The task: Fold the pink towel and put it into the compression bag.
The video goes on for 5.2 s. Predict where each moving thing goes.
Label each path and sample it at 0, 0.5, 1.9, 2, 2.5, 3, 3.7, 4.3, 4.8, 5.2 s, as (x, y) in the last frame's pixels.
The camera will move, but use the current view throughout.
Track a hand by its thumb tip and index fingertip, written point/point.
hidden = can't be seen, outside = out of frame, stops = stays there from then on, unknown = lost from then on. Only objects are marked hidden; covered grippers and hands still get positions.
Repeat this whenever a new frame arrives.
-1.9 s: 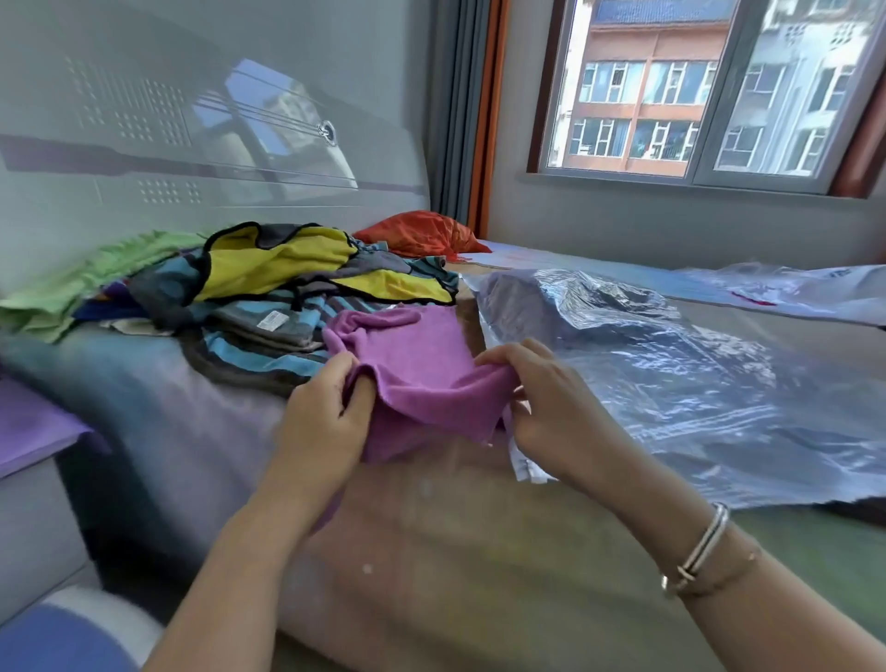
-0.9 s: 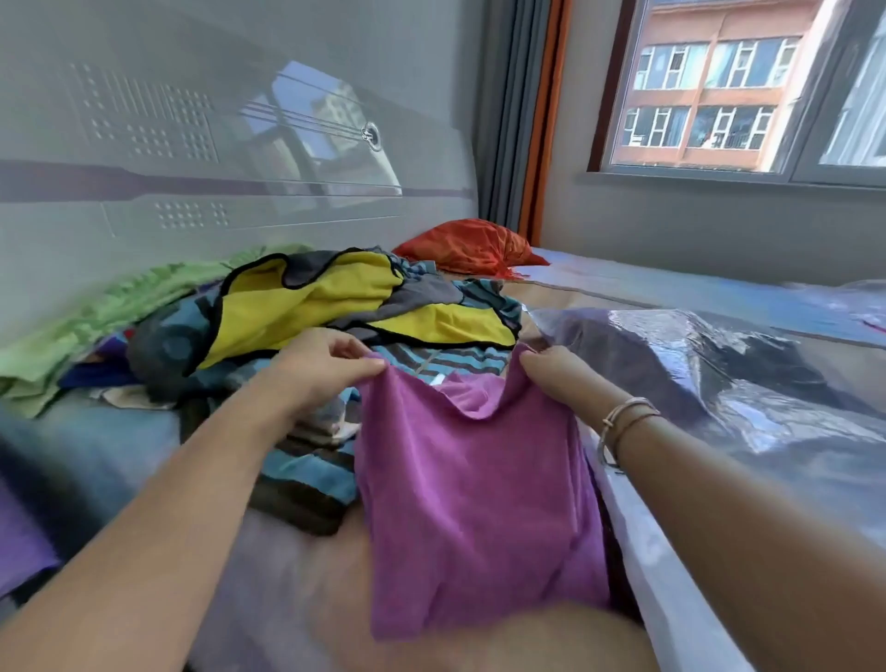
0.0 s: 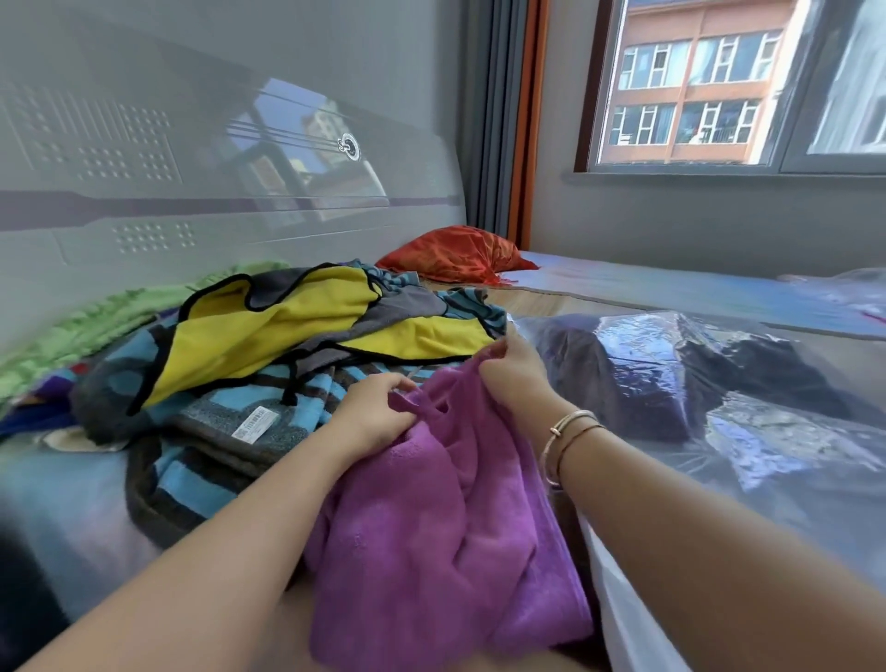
pink towel: (446, 520) (533, 452) hidden hidden outside outside (617, 586) (665, 618) (603, 574) (618, 594)
left hand: (416, 413)/(421, 394) (409, 199)/(408, 195) unknown
right hand: (492, 366)/(476, 361) (802, 118)/(837, 86) unknown

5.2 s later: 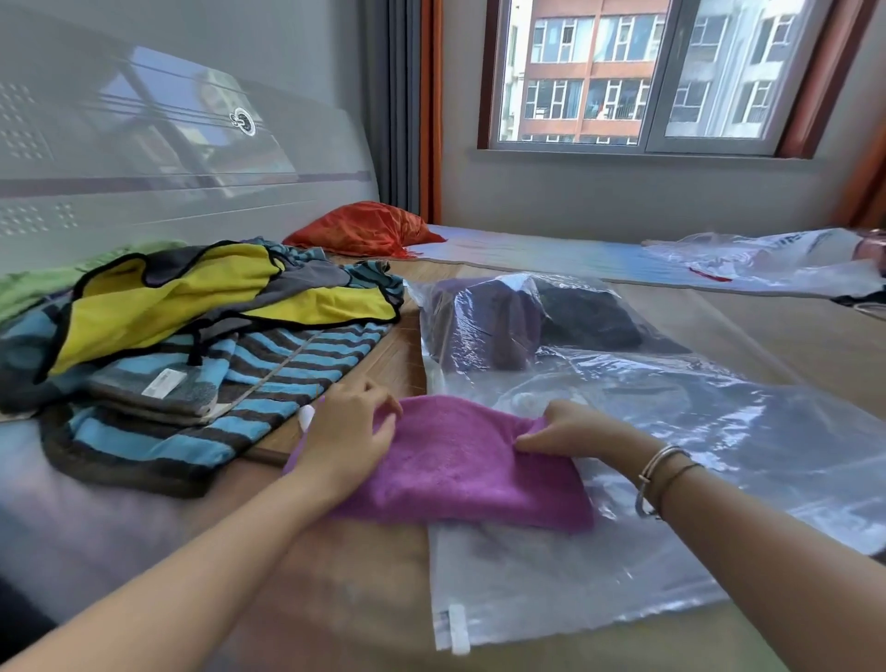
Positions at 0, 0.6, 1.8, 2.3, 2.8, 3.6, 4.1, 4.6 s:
pink towel: (450, 461) (442, 453) (393, 433) (881, 578) (853, 569) hidden hidden (566, 346)
clear plastic compression bag: (609, 436) (609, 436) (609, 436) (609, 436) (659, 447) (634, 451) (587, 414) (570, 405)
left hand: (394, 410)/(400, 410) (404, 429)/(419, 412) (403, 411)/(400, 370) (830, 605)/(733, 437) (678, 422)/(670, 449) (591, 361)/(556, 365) (574, 362)/(555, 334) (561, 339)/(542, 320)
right hand: (515, 439)/(541, 444) (488, 361)/(488, 365) (460, 428)/(408, 308) outside (885, 528)/outside unknown

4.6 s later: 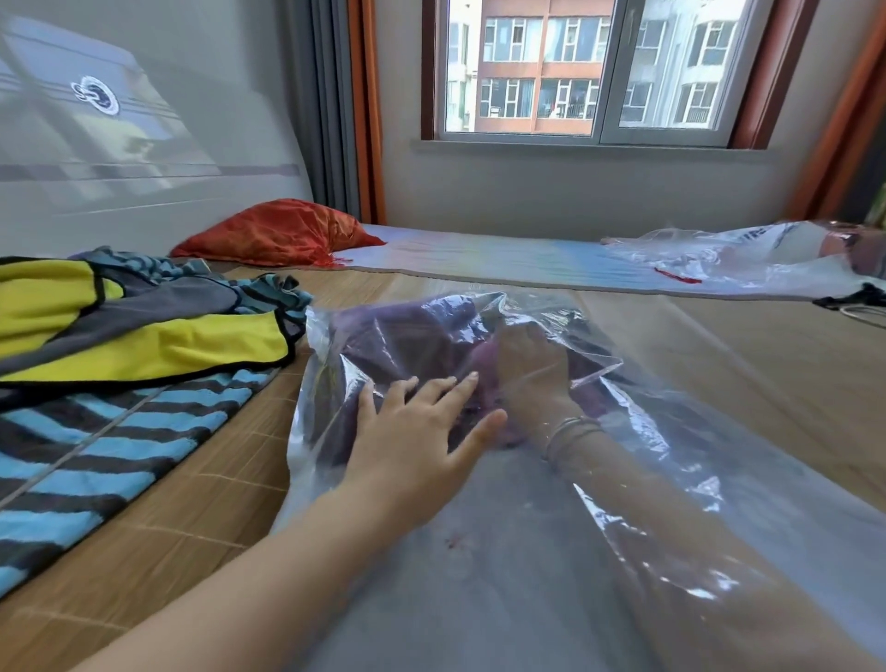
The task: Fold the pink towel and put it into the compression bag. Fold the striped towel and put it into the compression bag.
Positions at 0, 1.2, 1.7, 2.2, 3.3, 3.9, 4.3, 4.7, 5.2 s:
pink towel: (519, 388) (519, 362) (522, 347) stops
blue and brown striped towel: (111, 457) (111, 457) (111, 457) (111, 457) (111, 457) (111, 457) (185, 457) (362, 450) (391, 477)
clear plastic compression bag: (526, 485) (529, 484) (544, 500) (589, 507) stops
left hand: (502, 415)/(477, 368) (510, 466)/(484, 382) (504, 455)/(475, 388) outside/(473, 581) outside outside outside outside outside
right hand: (489, 346)/(490, 323) (464, 378)/(483, 326) unknown

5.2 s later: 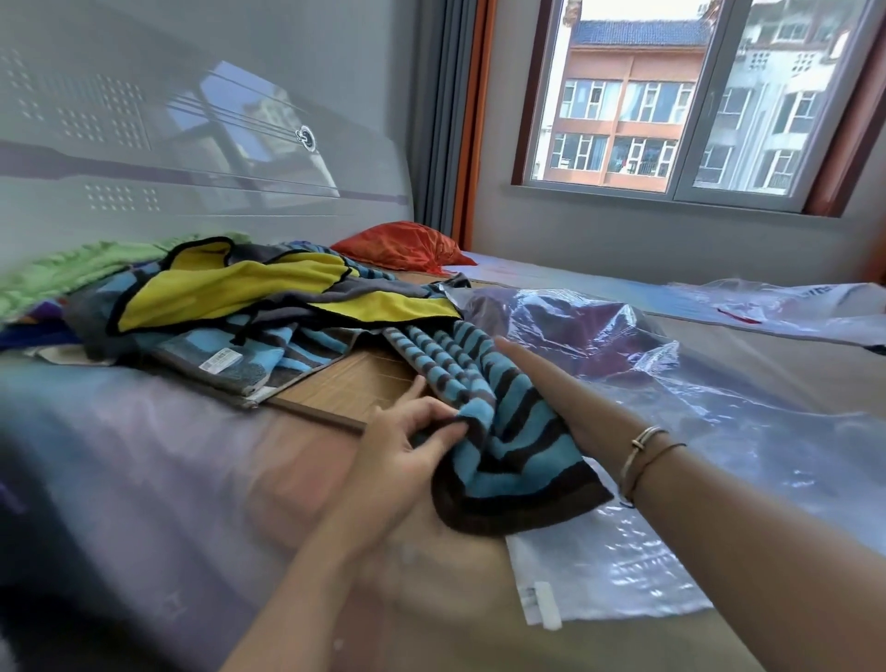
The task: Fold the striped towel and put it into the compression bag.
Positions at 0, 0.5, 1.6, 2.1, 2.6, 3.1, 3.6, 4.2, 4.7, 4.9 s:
blue and brown striped towel: (498, 416) (532, 362) (567, 409) (564, 449) (561, 450) (564, 454) (574, 461) (585, 476) stops
left hand: (466, 427)/(473, 427) (428, 394)/(428, 359) (652, 371)/(650, 380) (674, 639)/(612, 561) (600, 554)/(591, 563) (698, 484)/(699, 488) (732, 515)/(737, 500) (750, 504)/(787, 518) (743, 512)/(705, 490) (723, 522)/(732, 531)
right hand: (478, 345)/(490, 373) (534, 301)/(538, 287) (808, 442)/(819, 386) (746, 590)/(758, 532) (748, 517)/(772, 526) (715, 529)/(718, 489) (749, 496)/(753, 480) (745, 504)/(774, 510) (753, 495)/(790, 501) (738, 501)/(766, 481)

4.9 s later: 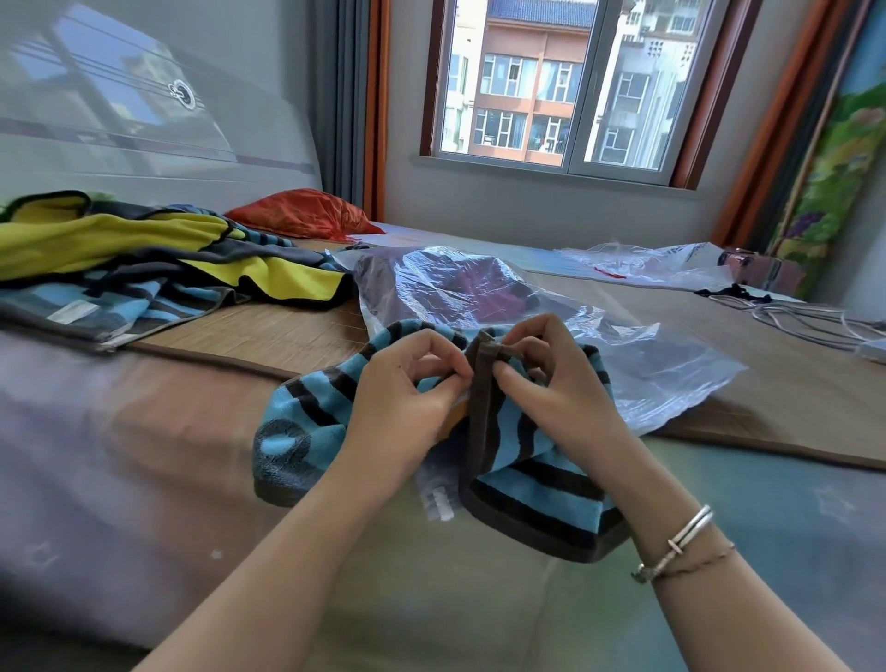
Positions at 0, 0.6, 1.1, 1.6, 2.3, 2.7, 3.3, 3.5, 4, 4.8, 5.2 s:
blue and brown striped towel: (464, 409) (464, 417) (420, 286) (464, 309) (499, 354) (450, 343) (425, 345) (419, 333) (436, 342) (441, 384) (435, 415)
left hand: (472, 376)/(469, 377) (494, 403)/(471, 413) (361, 152)/(349, 173) (372, 264)/(366, 249) (328, 296)/(314, 271) (335, 232)/(334, 216) (382, 283)/(352, 309) (426, 334)/(376, 362) (390, 361)/(378, 370) (267, 350)/(245, 346) (264, 442)/(288, 446)
right hand: (488, 363)/(502, 345) (504, 322)/(492, 322) (544, 72)/(534, 82) (620, 11)/(610, 27) (640, 205)/(635, 205) (553, 243)/(557, 247) (429, 314)/(424, 322) (479, 326)/(485, 312) (506, 357)/(509, 373) (600, 356)/(618, 379) (565, 435)/(586, 454)

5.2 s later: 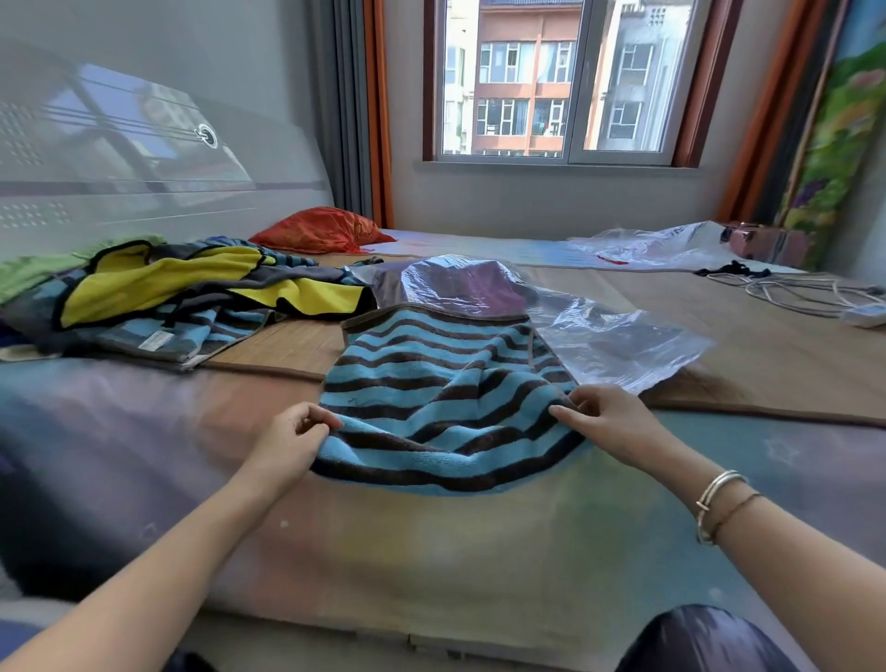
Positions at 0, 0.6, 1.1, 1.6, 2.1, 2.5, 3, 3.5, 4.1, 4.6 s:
blue and brown striped towel: (446, 399) (460, 410) (452, 402) (445, 356) (444, 363) (452, 353) (445, 354) (395, 367) (400, 362) (548, 361)
left hand: (320, 428)/(337, 430) (366, 491)/(350, 458) (326, 472)/(330, 456) (329, 338)/(327, 324) (353, 330)/(347, 333) (407, 311)/(408, 305) (439, 327)/(437, 315) (333, 340)/(342, 364) (378, 344)/(368, 336) (547, 291)/(536, 285)
right hand: (548, 408)/(566, 422) (594, 433)/(615, 417) (615, 459)/(582, 434) (563, 323)/(561, 318) (520, 325)/(540, 325) (520, 330)/(522, 337) (489, 266)/(488, 275) (357, 325)/(361, 333) (399, 331)/(400, 283) (568, 320)/(554, 296)

